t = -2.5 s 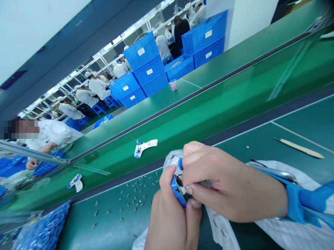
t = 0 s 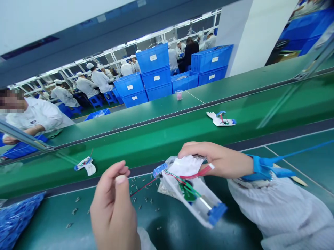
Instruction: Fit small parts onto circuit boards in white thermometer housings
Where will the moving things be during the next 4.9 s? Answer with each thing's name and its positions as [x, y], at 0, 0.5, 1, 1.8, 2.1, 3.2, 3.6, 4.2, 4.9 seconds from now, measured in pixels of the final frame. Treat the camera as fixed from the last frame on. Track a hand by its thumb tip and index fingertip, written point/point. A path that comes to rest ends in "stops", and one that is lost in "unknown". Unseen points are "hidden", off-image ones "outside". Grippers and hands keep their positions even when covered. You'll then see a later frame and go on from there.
white thermometer housing with circuit board: [189, 182] [209, 161] [189, 170] [182, 166] [182, 183] [188, 184] [205, 195] [217, 204] [184, 179]
left hand: [122, 170]/[124, 163] [155, 177]/[149, 155] [177, 190]/[156, 169] [154, 175]/[148, 158] [152, 175]/[152, 164] [188, 187]/[182, 171] [201, 199]/[203, 183] [210, 206]/[214, 194] [184, 178]/[179, 165]
right hand: [195, 173]/[180, 166] [211, 190]/[185, 192] [208, 195]/[188, 214] [196, 190]/[180, 208] [184, 188]/[171, 176] [177, 160]/[173, 168] [175, 195]/[190, 196] [186, 194]/[195, 193] [173, 171]/[176, 179]

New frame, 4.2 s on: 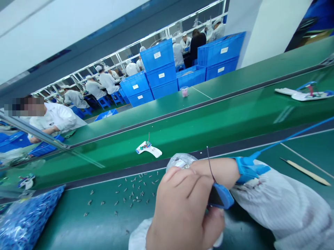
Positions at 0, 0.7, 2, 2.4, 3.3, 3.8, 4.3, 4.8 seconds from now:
white thermometer housing with circuit board: [219, 198] [189, 175] [206, 188] [208, 190] [207, 186] [203, 182] [237, 104] [262, 106]
white thermometer housing with circuit board: [149, 149] [149, 149] [149, 149] [149, 149] [149, 149] [149, 149] [149, 149] [204, 123]
left hand: [213, 200]/[218, 189] [187, 174]/[183, 161] [190, 172]/[189, 171] [190, 173]/[189, 174] [194, 181]/[187, 162] [190, 184]/[183, 164] [195, 183]/[187, 158] [179, 170]/[173, 155]
right hand: [190, 189]/[199, 189] [177, 167]/[181, 175] [192, 175]/[203, 192] [196, 177]/[211, 190] [197, 175]/[218, 185] [196, 177]/[210, 187] [232, 112]/[231, 113] [203, 129]/[204, 129]

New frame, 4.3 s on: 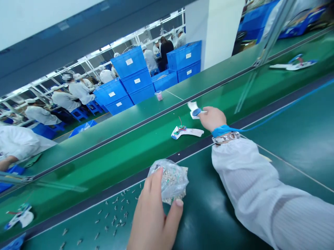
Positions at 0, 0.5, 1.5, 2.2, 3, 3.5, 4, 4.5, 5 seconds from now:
white thermometer housing with circuit board: [195, 110] [257, 89] stops
white thermometer housing with circuit board: [186, 132] [173, 130] hidden [142, 229] [143, 228] hidden hidden [155, 228] [154, 214]
left hand: [173, 193]/[163, 168] [156, 183]/[150, 167] [141, 170]/[141, 167] [164, 185]/[160, 177] [157, 182]/[155, 181] [158, 177]/[165, 168] [158, 179]/[161, 166] [157, 179]/[161, 163] [157, 178]/[161, 172]
right hand: [199, 113]/[199, 114] [178, 132]/[179, 131] [173, 183]/[166, 223] [157, 183]/[158, 187] [160, 168]/[158, 171] [167, 167]/[158, 161] [174, 176]/[168, 181] [173, 187]/[178, 200] [165, 170]/[176, 185]

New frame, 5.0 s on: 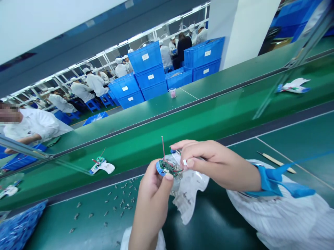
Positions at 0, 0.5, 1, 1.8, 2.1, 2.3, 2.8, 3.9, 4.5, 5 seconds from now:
white thermometer housing with circuit board: [188, 185] [194, 196] [201, 201] [192, 199] [192, 199] [193, 201] [203, 210] [194, 125] [211, 119] [211, 119]
white thermometer housing with circuit board: [102, 166] [102, 166] [102, 166] [102, 166] [102, 166] [102, 166] [102, 166] [102, 166] [155, 143] [150, 155]
left hand: [172, 168]/[174, 163] [184, 179]/[176, 159] [184, 185]/[179, 163] [181, 190]/[169, 169] [183, 197]/[170, 172] [183, 202]/[173, 173] [193, 205]/[181, 172] [204, 203]/[192, 174] [200, 199]/[197, 183] [145, 179]/[140, 174]
right hand: [181, 160]/[191, 175] [187, 170]/[198, 187] [191, 175]/[212, 185] [188, 178]/[206, 188] [190, 182]/[210, 189] [189, 182]/[210, 188] [191, 185]/[216, 199] [204, 114]/[204, 118] [165, 145]/[167, 142] [170, 150]/[169, 154]

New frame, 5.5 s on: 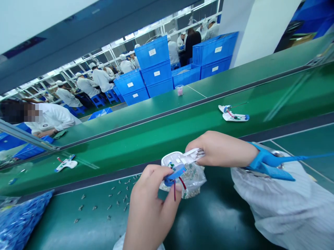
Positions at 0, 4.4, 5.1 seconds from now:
white thermometer housing with circuit board: [180, 161] [157, 171] hidden
left hand: [172, 180]/[174, 174] [169, 166]/[168, 149] [147, 149]/[150, 149]
right hand: [199, 158]/[194, 161] [176, 177]/[193, 206] [176, 175]/[180, 194]

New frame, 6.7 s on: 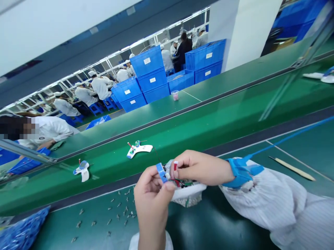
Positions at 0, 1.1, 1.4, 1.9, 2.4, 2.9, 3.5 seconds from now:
white thermometer housing with circuit board: [183, 187] [192, 197] [199, 214] [201, 214] [200, 210] [195, 197] [206, 114]
left hand: [173, 179]/[165, 168] [177, 181]/[170, 162] [184, 188]/[179, 164] [189, 189]/[185, 165] [197, 192]/[189, 170] [193, 191]/[184, 171] [195, 193]/[183, 168]
right hand: [170, 177]/[180, 183] [182, 173]/[201, 185] [190, 181]/[215, 188] [190, 181]/[221, 188] [195, 188]/[222, 190] [191, 186]/[210, 197] [194, 127]/[196, 123]

